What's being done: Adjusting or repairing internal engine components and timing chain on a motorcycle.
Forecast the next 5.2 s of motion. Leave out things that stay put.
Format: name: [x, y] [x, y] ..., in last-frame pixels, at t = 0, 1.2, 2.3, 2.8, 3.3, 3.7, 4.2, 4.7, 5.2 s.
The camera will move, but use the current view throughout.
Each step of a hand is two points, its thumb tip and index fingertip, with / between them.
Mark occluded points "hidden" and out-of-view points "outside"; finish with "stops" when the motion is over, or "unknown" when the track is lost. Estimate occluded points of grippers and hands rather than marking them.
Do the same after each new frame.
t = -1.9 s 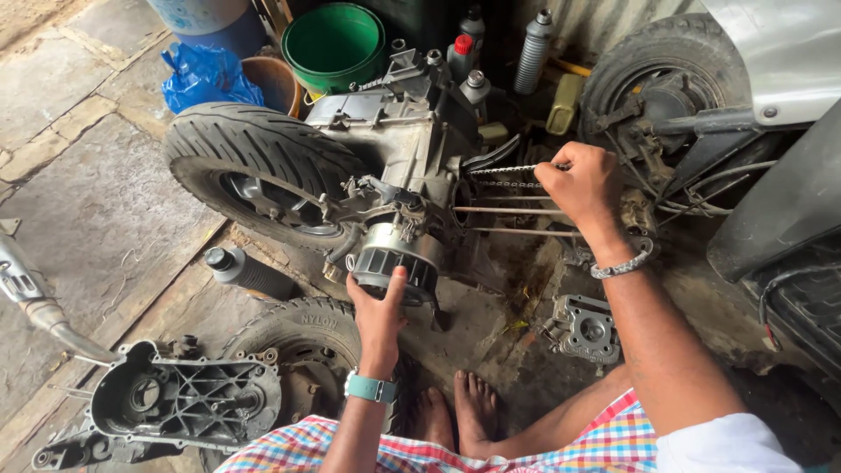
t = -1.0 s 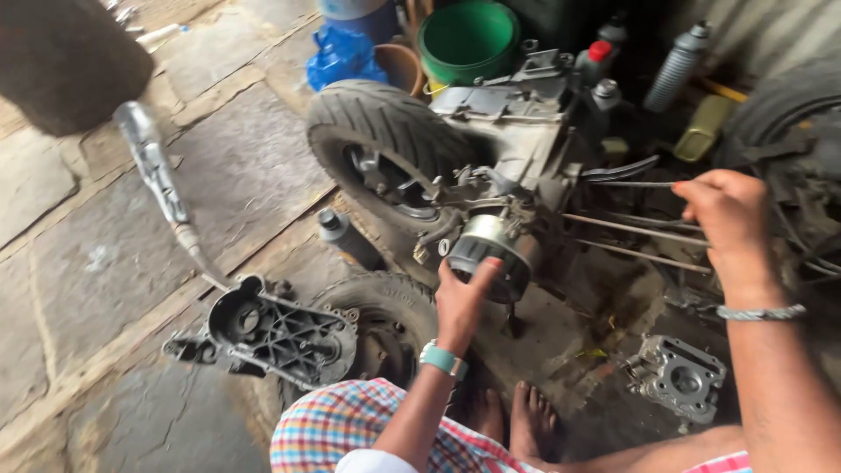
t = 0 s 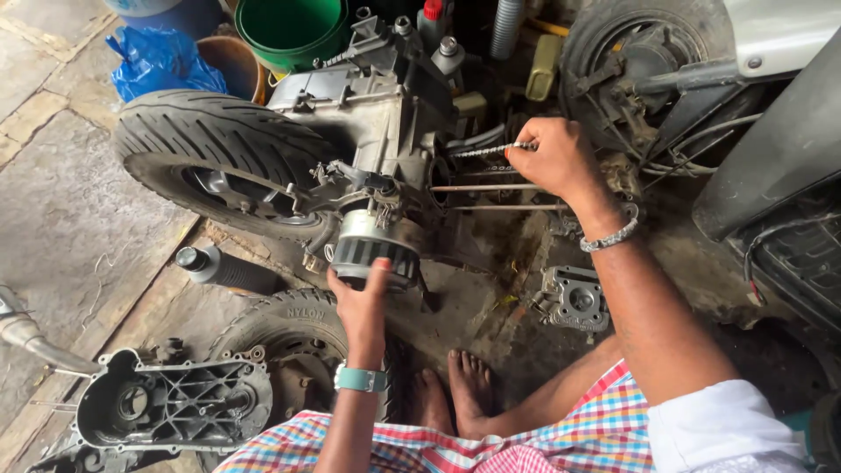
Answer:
metal timing chain: [484, 156] [500, 139] [505, 157] [504, 157] [503, 155] [504, 157] [504, 160] [506, 160] [510, 156]
left hand: [387, 262]/[334, 259] [408, 269]/[318, 252] [337, 264]/[366, 265] [337, 263]/[364, 266] [348, 260]/[352, 261] [422, 286]/[356, 251] [394, 263]/[318, 260] [416, 280]/[353, 254] [414, 277]/[324, 253]
right hand: [511, 146]/[521, 144] [538, 119]/[544, 120] [572, 170]/[548, 147] [563, 171]/[546, 145] [560, 167]/[549, 135] [561, 166]/[551, 139] [563, 164]/[553, 146] [563, 161]/[554, 150] [568, 166]/[556, 141]

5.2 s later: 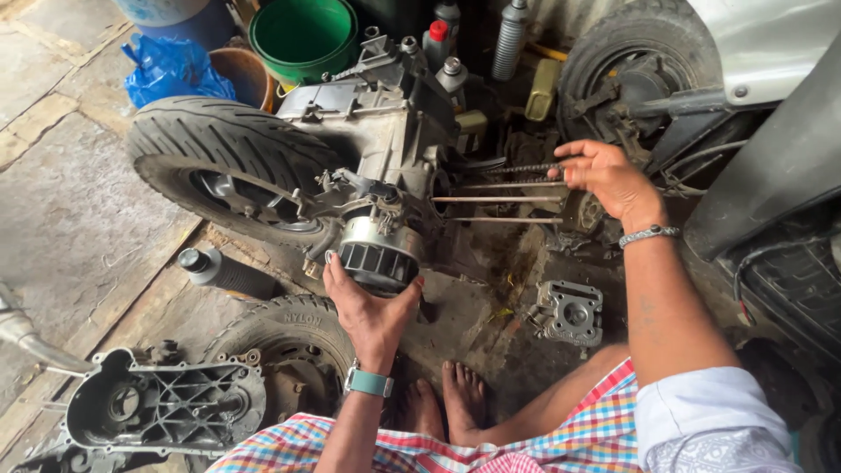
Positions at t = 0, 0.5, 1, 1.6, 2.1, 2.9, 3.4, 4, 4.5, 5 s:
metal timing chain: [510, 169] [474, 173] [483, 168] [482, 169] [484, 168] [485, 168] [485, 168] [484, 167] [482, 167] [478, 163]
left hand: [415, 282]/[328, 255] [333, 264]/[355, 270] [409, 271]/[349, 243] [361, 254]/[329, 244] [386, 237]/[378, 221] [383, 174]/[376, 197] [384, 182]/[372, 194] [382, 183]/[369, 194] [375, 185]/[367, 197] [372, 189]/[361, 198]
right hand: [566, 180]/[554, 156] [497, 169]/[488, 139] [526, 148]/[517, 132] [520, 149]/[518, 136] [522, 146]/[521, 135] [521, 146]/[520, 137] [519, 145]/[519, 138] [516, 147]/[518, 139] stops

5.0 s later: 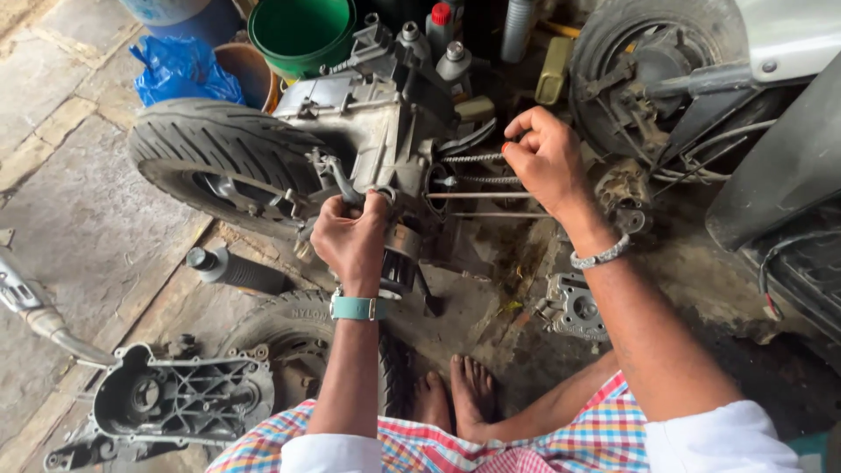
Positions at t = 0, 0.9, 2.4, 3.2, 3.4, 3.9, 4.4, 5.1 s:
flywheel with black cooling fan: [397, 263] [397, 263] [379, 260] stops
metal timing chain: [474, 166] [472, 163] [491, 162] [470, 175] [476, 181] stops
left hand: [369, 196]/[359, 204] [384, 177]/[358, 202] [408, 276]/[327, 253] [325, 275]/[391, 266] [333, 275]/[368, 270] [451, 317]/[443, 299] [387, 282]/[346, 285] [417, 293]/[339, 276]
right hand: [508, 151]/[511, 141] [505, 146]/[507, 137] [550, 124]/[548, 120] [499, 172]/[501, 162] [503, 169]/[505, 159] [506, 172]/[510, 158] [505, 166]/[512, 158] [505, 164]/[515, 160]

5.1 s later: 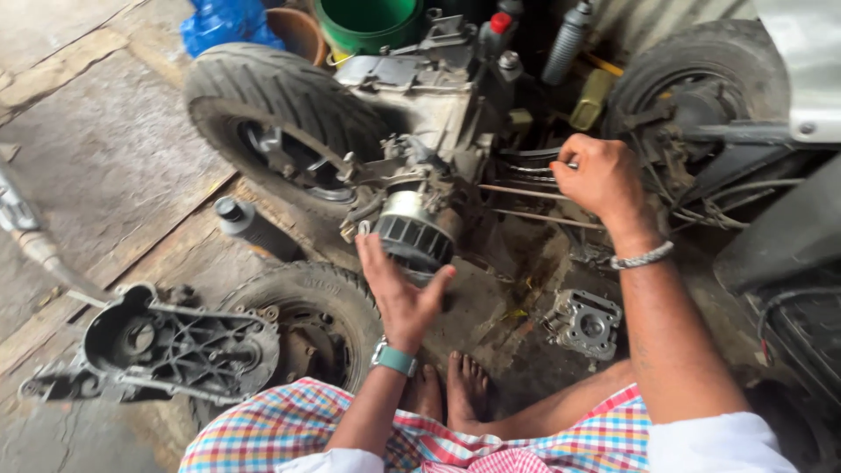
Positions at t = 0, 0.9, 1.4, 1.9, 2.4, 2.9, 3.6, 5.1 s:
left hand: [447, 269]/[377, 236] [398, 238]/[359, 228] [444, 263]/[377, 231] [469, 294]/[460, 282] [461, 293]/[463, 279] [363, 246]/[363, 224] [375, 245]/[373, 233] [397, 259]/[394, 226]

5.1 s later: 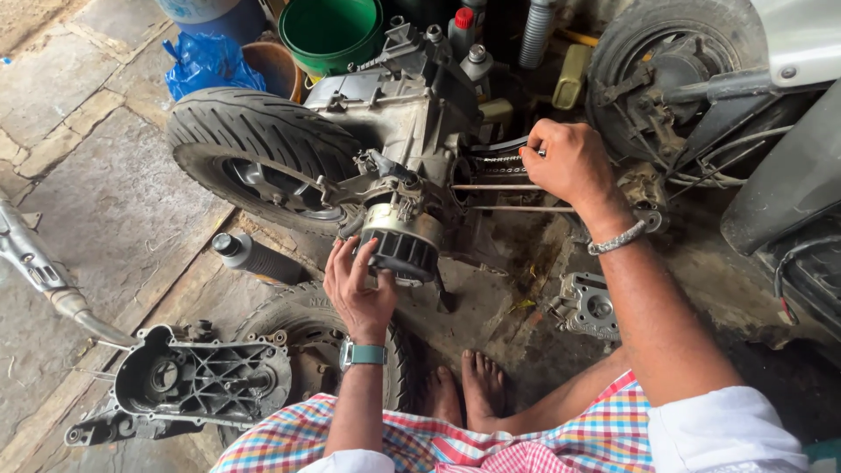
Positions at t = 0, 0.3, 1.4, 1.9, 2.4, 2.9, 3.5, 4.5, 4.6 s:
left hand: [382, 269]/[372, 239] [372, 273]/[358, 245] [434, 285]/[410, 239] [354, 257]/[391, 260] [443, 286]/[363, 249] [362, 259]/[384, 264] [348, 261]/[393, 270] stops
right hand: [523, 146]/[533, 144] [520, 145]/[531, 142] [520, 145]/[528, 144] [520, 147]/[530, 145] [521, 149]/[530, 146] [556, 152]/[547, 153] [544, 166]/[543, 168] [539, 160]/[538, 162] [513, 168]/[518, 162]

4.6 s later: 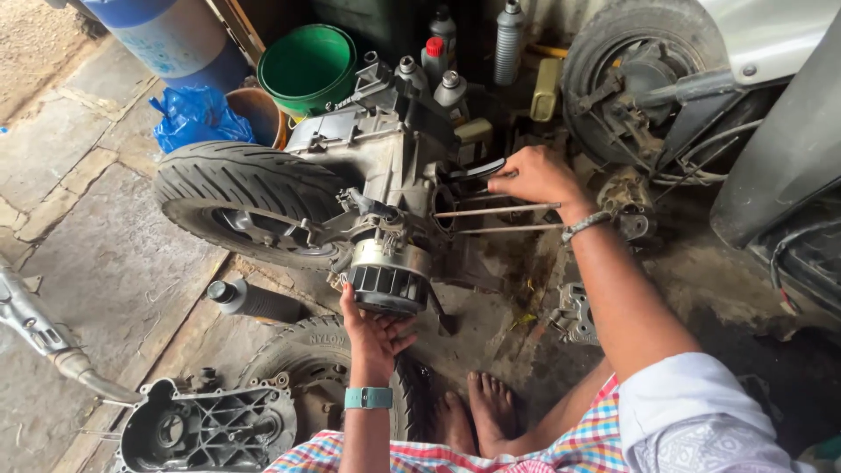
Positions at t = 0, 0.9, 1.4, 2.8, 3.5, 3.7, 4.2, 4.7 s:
metal timing chain: [470, 192] [485, 167] [487, 176] [482, 179] [493, 167] [491, 168] [482, 173] [482, 169]
left hand: [345, 292]/[391, 294] [344, 285]/[347, 292] [416, 282]/[335, 276] [346, 284]/[385, 286] [419, 297]/[343, 271] [409, 289]/[333, 274] [341, 285]/[377, 282] [337, 285]/[382, 285]
right hand: [493, 184]/[498, 178] [513, 143]/[511, 140] [513, 155]/[520, 167] [505, 155]/[525, 168] [540, 114]/[536, 151] [556, 99]/[536, 154] [531, 121]/[526, 158] [531, 119]/[528, 152]

